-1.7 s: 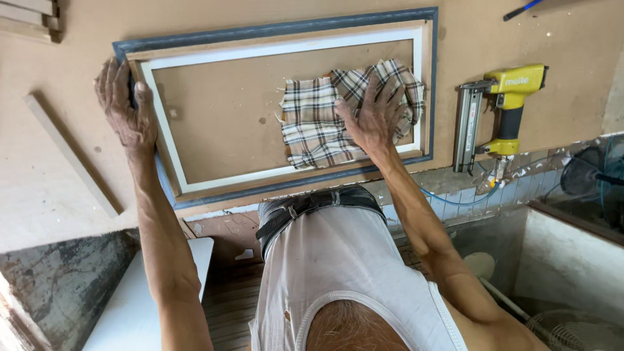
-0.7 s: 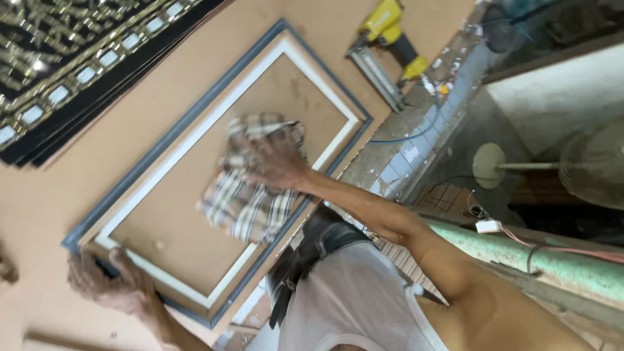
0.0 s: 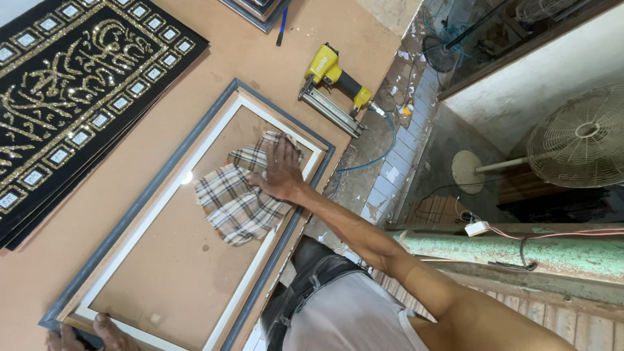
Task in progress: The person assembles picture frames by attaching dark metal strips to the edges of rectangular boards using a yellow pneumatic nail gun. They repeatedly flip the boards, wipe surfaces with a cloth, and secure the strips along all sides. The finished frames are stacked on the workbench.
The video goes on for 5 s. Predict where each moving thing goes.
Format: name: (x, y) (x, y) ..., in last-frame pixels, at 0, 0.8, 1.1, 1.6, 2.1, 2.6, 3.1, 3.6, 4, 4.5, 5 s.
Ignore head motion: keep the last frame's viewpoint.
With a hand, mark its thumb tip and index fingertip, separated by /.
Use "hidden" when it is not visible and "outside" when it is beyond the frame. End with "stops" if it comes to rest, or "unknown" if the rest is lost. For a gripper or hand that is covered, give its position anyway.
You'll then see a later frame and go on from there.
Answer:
plaid cloth: (244, 190) (217, 225) (183, 314) (221, 216) (184, 318) (244, 183) (207, 272) (247, 44) (256, 30) stops
black calligraphy panel with brown backing: (78, 98) (78, 98) (78, 98) (78, 98) (78, 98) (78, 98) (78, 98) (78, 98) outside outside outside
left hand: (91, 307)/(62, 314) (101, 308)/(66, 320) (95, 307)/(60, 316) (87, 310)/(62, 311) (79, 306)/(55, 307) (86, 304)/(61, 308) (86, 309)/(57, 314) (71, 309)/(48, 311) outside outside outside
right hand: (246, 178)/(268, 143) (221, 237)/(174, 201) (191, 332)/(140, 303) (217, 223)/(175, 190) (184, 343)/(143, 316) (233, 204)/(205, 158) (206, 271)/(171, 254) (257, 24)/(245, 13) (156, 31)/(159, 20) (138, 29)/(135, 9) (147, 22)/(154, 13)

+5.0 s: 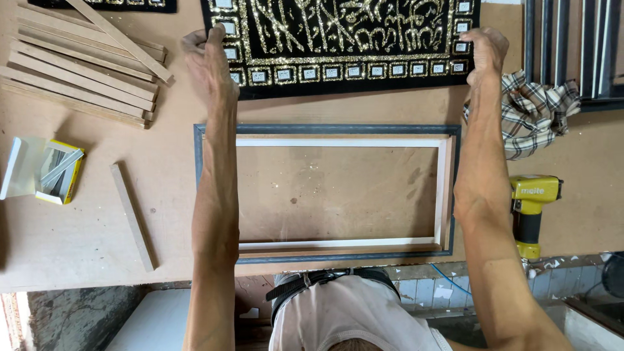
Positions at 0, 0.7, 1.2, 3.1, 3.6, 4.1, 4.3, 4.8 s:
black calligraphy panel with brown backing: (346, 24) (352, 168) (324, 202) (320, 184) (330, 181) (321, 191) (329, 190) (327, 188)
left hand: (216, 12)/(202, 24) (163, 144)/(196, 127) (206, 194)/(195, 177) unknown
right hand: (461, 28)/(474, 28) (543, 136)/(499, 126) (459, 189)/(467, 162) (432, 245)/(446, 219) (433, 245)/(448, 223) (429, 218)/(455, 185) (431, 174)/(458, 130) (440, 166)/(457, 119)

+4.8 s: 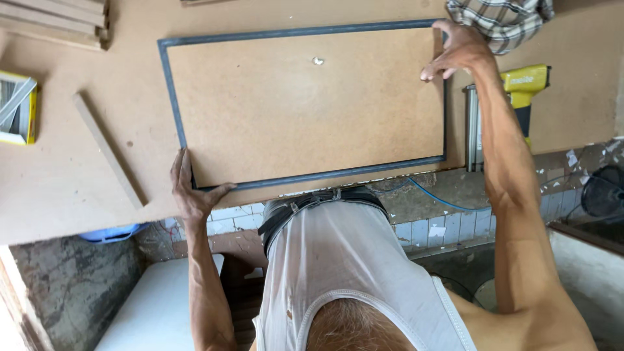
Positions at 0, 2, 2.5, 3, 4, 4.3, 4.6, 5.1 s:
yellow pneumatic nail gun: (512, 107) (516, 125) (479, 177) (492, 148) (508, 90) (497, 70) (477, 55) (479, 58)
right hand: (425, 76)/(438, 24) (507, 154)/(507, 137) (489, 194)/(489, 169) (498, 166)/(507, 152) (509, 127)/(508, 115) (492, 99)/(485, 83) (472, 77)/(467, 62) (470, 87)/(469, 70)

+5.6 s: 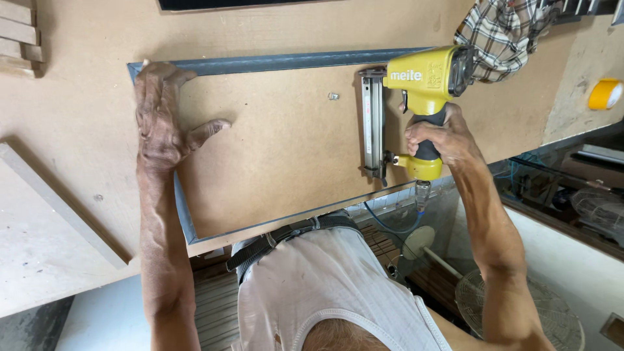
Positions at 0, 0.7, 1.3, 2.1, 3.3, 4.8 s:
dark gray picture frame: (302, 141) (291, 141) (285, 134) (272, 139) (278, 151) (300, 170)
black calligraphy panel with brown backing: (302, 141) (291, 141) (285, 134) (272, 139) (278, 151) (300, 170)
yellow pneumatic nail gun: (417, 107) (394, 105) (292, 82) (250, 110) (244, 182) (307, 208)
left hand: (233, 128)/(192, 75) (240, 124)/(201, 68) (249, 115)/(207, 54) (222, 147)/(170, 121) (219, 197)/(195, 188) (220, 220)/(219, 202)
right hand: (411, 134)/(405, 112) (383, 139)/(377, 115) (293, 123)/(281, 94) (267, 152)/(250, 123) (267, 214)/(246, 190) (318, 239)/(310, 228)

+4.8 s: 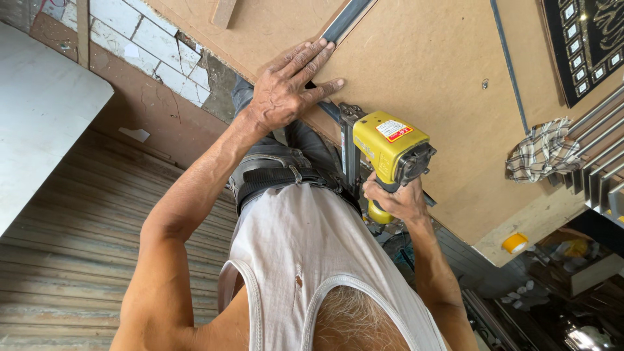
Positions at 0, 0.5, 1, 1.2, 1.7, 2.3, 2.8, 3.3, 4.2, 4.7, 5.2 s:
dark gray picture frame: (429, 93) (429, 93) (429, 93) (429, 93) (429, 93) (429, 93) (429, 93) (429, 93) (429, 93) (430, 152) outside
black calligraphy panel with brown backing: (429, 93) (429, 93) (429, 93) (429, 93) (429, 93) (429, 93) (429, 93) (429, 93) (429, 93) (430, 152) outside
yellow pneumatic nail gun: (387, 154) (401, 194) (398, 200) (401, 201) (401, 210) (393, 200) (417, 229) (417, 231) (472, 190) (465, 190) (465, 190)
left hand: (319, 96)/(343, 80) (334, 103)/(360, 99) (362, 142)/(386, 134) (363, 142)/(385, 134) (362, 144)/(382, 138) (363, 146)/(382, 139) (377, 159)/(395, 155) (391, 176)/(411, 174) (369, 72)/(375, 40) outside outside
right hand: (370, 186)/(372, 172) (388, 214)/(392, 206) (384, 219)/(388, 210) (385, 219)/(390, 204) (387, 227)/(392, 217) (379, 220)/(384, 217) (401, 240)/(410, 225) (405, 242)/(412, 230) (455, 181)/(464, 175) (411, 188)/(409, 188) (472, 218)/(469, 220)

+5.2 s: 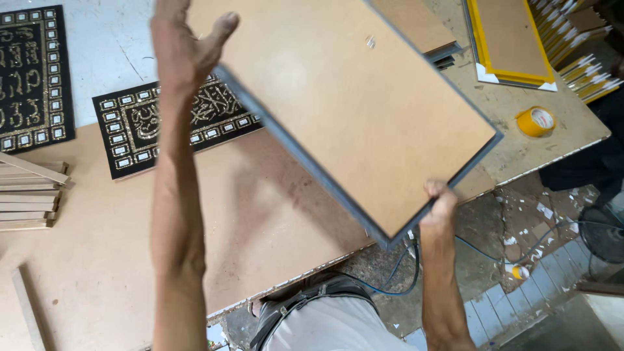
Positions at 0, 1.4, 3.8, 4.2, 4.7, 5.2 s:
plaid cloth: hidden hidden (303, 149) (257, 210) (199, 248) (242, 265)
dark gray picture frame: hidden outside (219, 239) (221, 229) stops
left hand: (240, 34)/outside outside (101, 311)/(92, 303) (106, 255)/(100, 244) (119, 251)/(109, 241) (107, 256)/(100, 248)
right hand: (435, 187)/(440, 191) (222, 129)/(226, 132) (309, 158)/(303, 148) (261, 217)/(276, 185) (201, 271)/(208, 221) (252, 266)/(282, 245)

